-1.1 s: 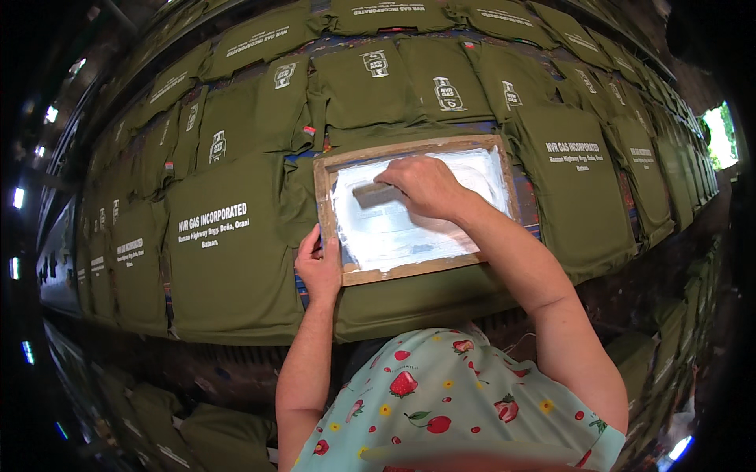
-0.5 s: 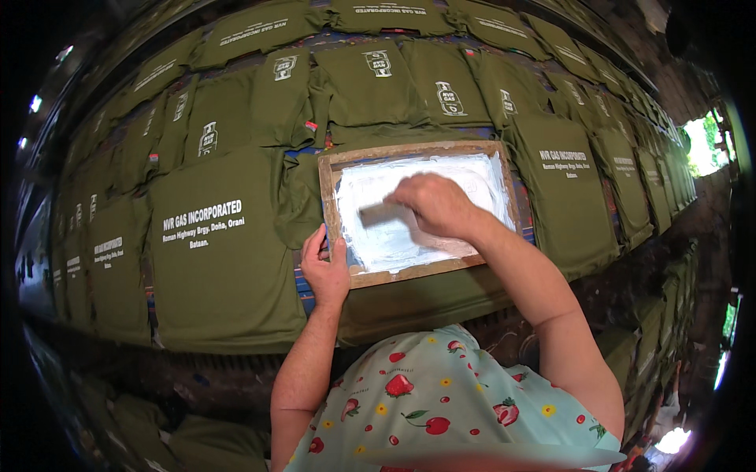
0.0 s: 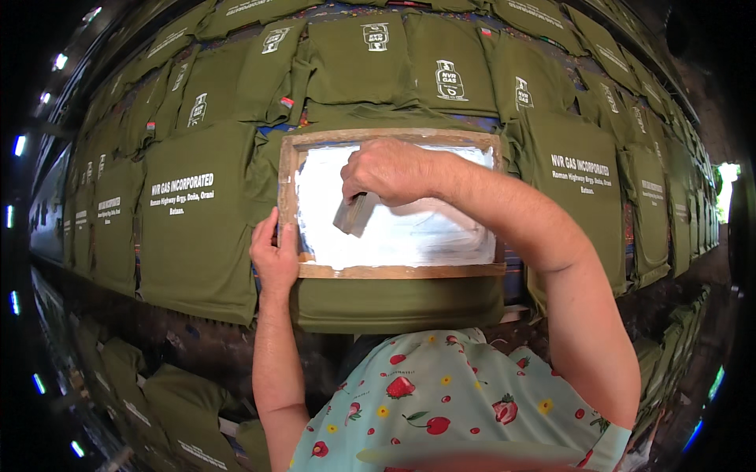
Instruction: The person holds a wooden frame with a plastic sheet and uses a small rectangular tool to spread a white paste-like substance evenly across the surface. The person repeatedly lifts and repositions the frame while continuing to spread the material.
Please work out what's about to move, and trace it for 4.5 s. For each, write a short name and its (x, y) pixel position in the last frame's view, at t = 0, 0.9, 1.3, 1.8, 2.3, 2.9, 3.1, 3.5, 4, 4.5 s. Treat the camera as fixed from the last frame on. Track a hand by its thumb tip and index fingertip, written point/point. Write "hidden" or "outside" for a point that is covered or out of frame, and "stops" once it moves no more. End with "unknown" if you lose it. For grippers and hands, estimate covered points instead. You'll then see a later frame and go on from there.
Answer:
wooden screen-printing frame: (393, 205) (383, 200) (394, 194) (391, 195) (408, 190) (633, 131) (659, 111) (536, 74) (590, 189) (568, 188)
small paint-stained rectangular squeegee: (354, 211) (428, 256) (441, 262) (442, 271) (447, 267) (655, 201) (673, 184) (594, 146) (617, 246) (599, 236)
left hand: (288, 227)/(277, 210) (280, 222)/(271, 211) (293, 224)/(283, 210) (288, 234)/(274, 218) (281, 227)/(263, 213) (508, 124)/(482, 100) (549, 109)/(513, 90) (504, 199)/(463, 176) (522, 225)/(510, 208) (516, 214)/(498, 186)
right hand: (368, 189)/(354, 196) (441, 278)/(434, 261) (494, 221)/(503, 197) (506, 241)/(525, 211) (524, 220)/(516, 196) (686, 173)/(671, 145) (695, 167)/(685, 145) (622, 183)/(625, 176) (649, 221)/(635, 204) (621, 219)/(615, 207)

